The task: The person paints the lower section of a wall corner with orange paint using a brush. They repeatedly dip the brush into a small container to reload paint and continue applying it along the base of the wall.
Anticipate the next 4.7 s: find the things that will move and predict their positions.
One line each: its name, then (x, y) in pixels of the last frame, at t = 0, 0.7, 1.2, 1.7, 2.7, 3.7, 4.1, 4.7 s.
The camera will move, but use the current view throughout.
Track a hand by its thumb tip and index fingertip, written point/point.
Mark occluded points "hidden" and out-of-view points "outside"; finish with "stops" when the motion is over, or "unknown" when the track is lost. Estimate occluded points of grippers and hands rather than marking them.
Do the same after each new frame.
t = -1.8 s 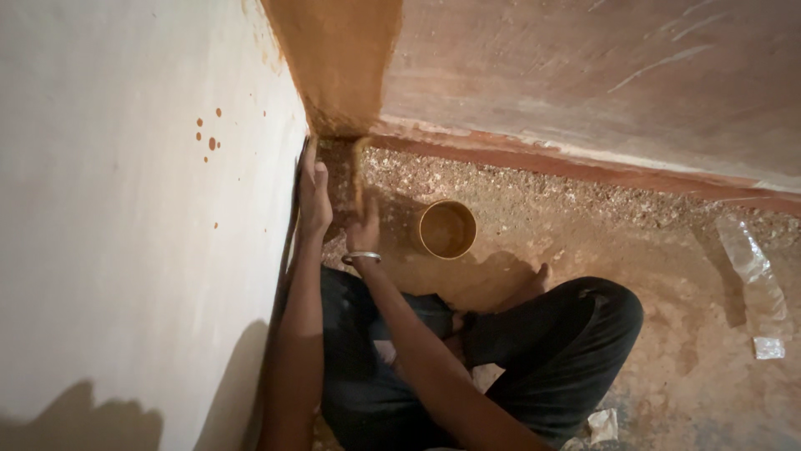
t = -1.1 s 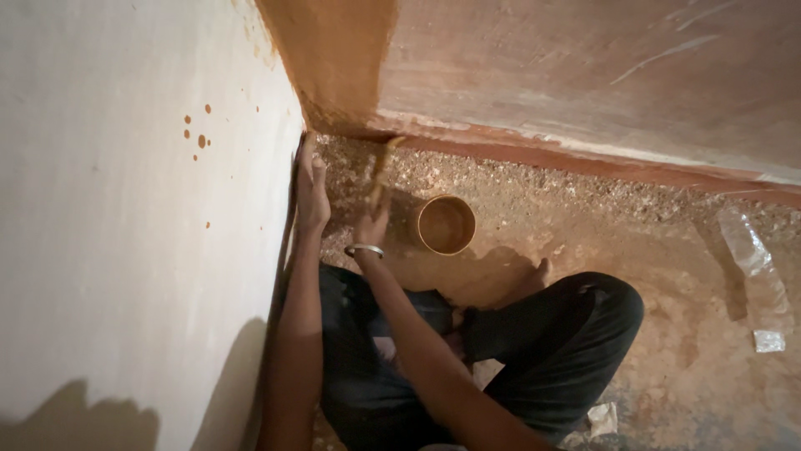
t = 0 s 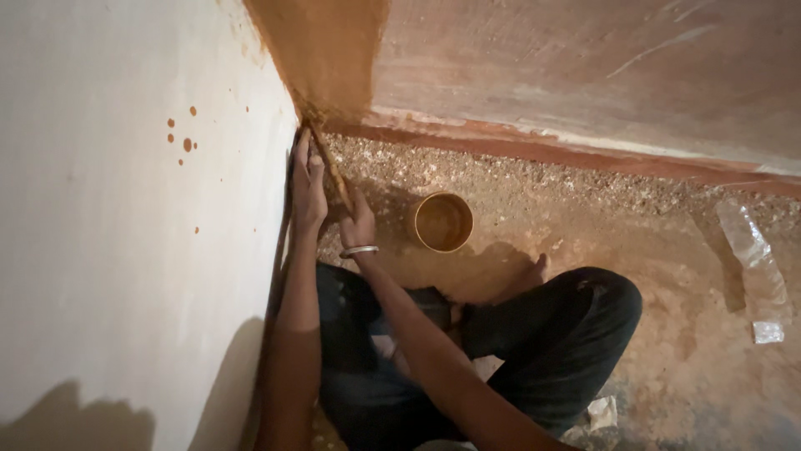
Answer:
paint brush with wooden handle: (334, 172) (350, 176) (382, 177) (337, 181) (388, 177) (351, 185) (399, 187) (397, 180)
right hand: (342, 196)/(350, 165) (350, 195)/(365, 163) (367, 192)/(386, 177) (346, 201)/(364, 167) (370, 199)/(400, 177) (354, 199)/(378, 166) (379, 197)/(413, 183) (375, 207)/(407, 182)

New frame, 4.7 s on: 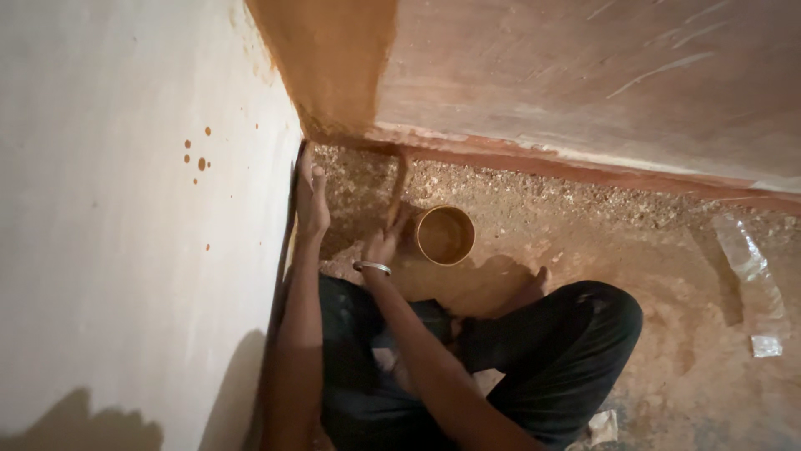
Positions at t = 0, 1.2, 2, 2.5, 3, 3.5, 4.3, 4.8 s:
paint brush with wooden handle: (398, 192) (348, 191) (384, 191) (367, 200) (486, 235) (449, 240) (473, 244) (502, 236)
small round paint container: (444, 236) (444, 236) (444, 236) (444, 236) (444, 236) (442, 233) (439, 231) (467, 219)
left hand: (319, 155)/(308, 124) (320, 157)/(308, 126) (319, 156)/(307, 127) (321, 157)/(309, 127) (408, 214)/(409, 198) (415, 232)/(416, 209) (414, 225)/(408, 219) (443, 209)/(433, 205)
right hand: (376, 218)/(408, 194) (359, 220)/(378, 188) (371, 213)/(401, 184) (368, 228)/(384, 203) (517, 269)/(512, 241) (463, 251)/(460, 243) (492, 265)/(480, 245) (519, 256)/(510, 236)

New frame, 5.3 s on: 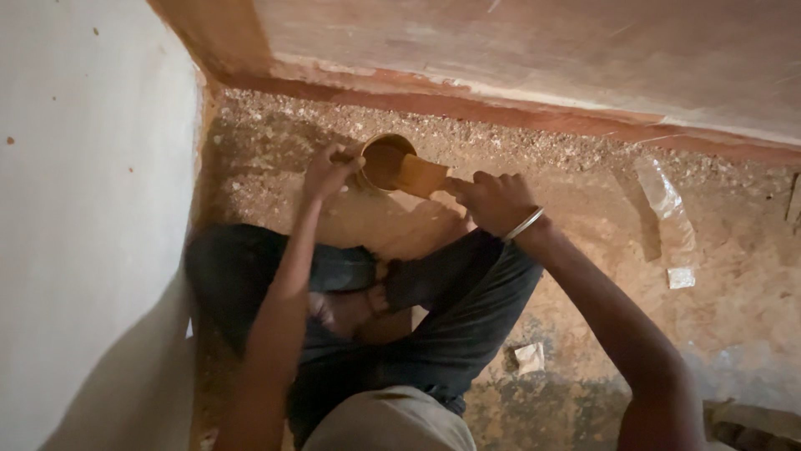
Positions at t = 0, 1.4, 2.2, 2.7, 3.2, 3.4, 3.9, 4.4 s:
paint brush with wooden handle: (438, 182) (427, 170) (425, 166) (442, 174) (439, 177) (449, 177) (443, 181) (314, 158)
left hand: (368, 155)/(356, 151) (366, 158)/(348, 154) (366, 154)/(351, 140) (365, 155)/(350, 151) (367, 154)/(351, 150) (367, 154)/(353, 151) (370, 154)/(349, 146) (261, 95)/(260, 75)
right hand: (465, 202)/(447, 179) (457, 161)/(462, 179) (461, 170)/(453, 163) (474, 182)/(475, 175) (465, 192)/(462, 173) (477, 193)/(479, 176) (468, 214)/(474, 196) (318, 177)/(311, 169)

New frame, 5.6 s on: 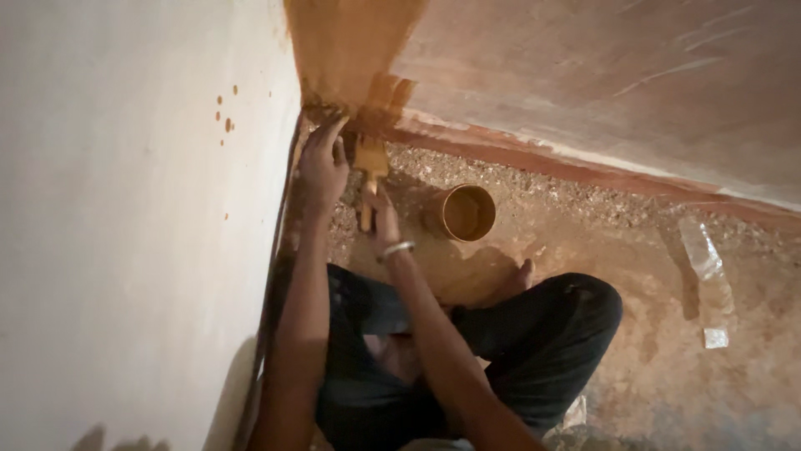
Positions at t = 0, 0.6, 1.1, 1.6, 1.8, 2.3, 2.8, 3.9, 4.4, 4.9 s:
paint brush with wooden handle: (370, 173) (376, 152) (389, 144) (362, 178) (367, 159) (366, 158) (387, 131) (358, 167) (378, 134) (371, 153)
left hand: (338, 140)/(347, 115) (333, 135)/(344, 107) (336, 138)/(346, 108) (335, 135)/(342, 104) (330, 132)/(342, 104) (328, 136)/(339, 105) (320, 141)/(328, 108) (324, 133)/(329, 108) (329, 135)/(337, 112) (325, 139)/(334, 113)
right hand: (366, 188)/(364, 179) (366, 192)/(370, 168) (381, 186)/(376, 161) (354, 196)/(352, 184) (364, 182)/(358, 169) (357, 191)/(356, 175) (379, 188)/(375, 168) (355, 192)/(353, 177) (375, 190)/(374, 171) (371, 185)/(364, 173)

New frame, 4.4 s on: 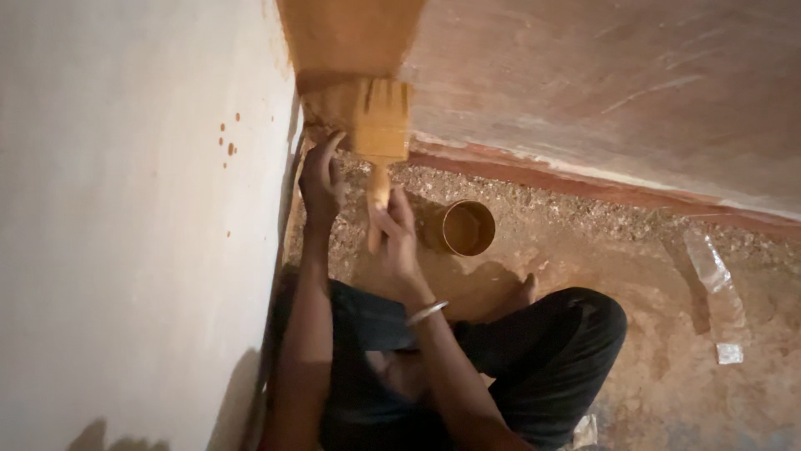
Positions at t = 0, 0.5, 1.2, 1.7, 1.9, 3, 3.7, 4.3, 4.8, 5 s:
paint brush with wooden handle: (379, 153) (373, 172) (366, 178) (357, 181) (350, 181) (355, 141) (356, 141) (353, 149) (347, 194) (369, 161)
left hand: (332, 156)/(339, 133) (329, 159)/(337, 135) (328, 156)/(334, 128) (319, 149)/(321, 127) (313, 153)/(312, 120) (301, 162)/(303, 124) (304, 157)/(302, 122) (302, 160)/(305, 124) (316, 166)/(315, 123) (332, 159)/(321, 125)
right hand: (376, 208)/(376, 189) (373, 202)/(367, 191) (365, 200)/(361, 190) (352, 208)/(354, 193) (349, 207)/(347, 196) (350, 196)/(346, 182) (353, 196)/(347, 185) (351, 201)/(342, 192) (346, 211)/(343, 201) (368, 201)/(362, 189)

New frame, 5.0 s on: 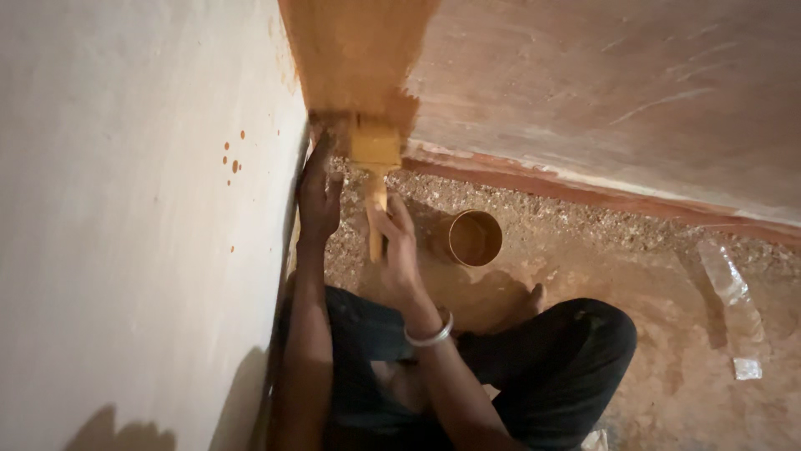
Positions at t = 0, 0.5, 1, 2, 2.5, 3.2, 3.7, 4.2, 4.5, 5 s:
paint brush with wooden handle: (376, 170) (367, 207) (381, 183) (377, 193) (376, 195) (372, 180) (390, 140) (403, 139) (378, 179) (383, 157)
left hand: (339, 169)/(329, 135) (345, 167)/(343, 140) (339, 171)/(342, 143) (339, 170)/(346, 137) (339, 163)/(343, 131) (329, 134)/(346, 85) (319, 139)/(345, 86) (319, 139)/(345, 93) stops
right hand: (374, 211)/(369, 198) (363, 222)/(360, 211) (378, 221)/(376, 210) (377, 220)/(372, 205) (376, 218)/(372, 206) (370, 195)/(361, 187) (390, 182)/(379, 172) (397, 186)/(392, 169) (375, 193)/(367, 187) (380, 193)/(375, 177)

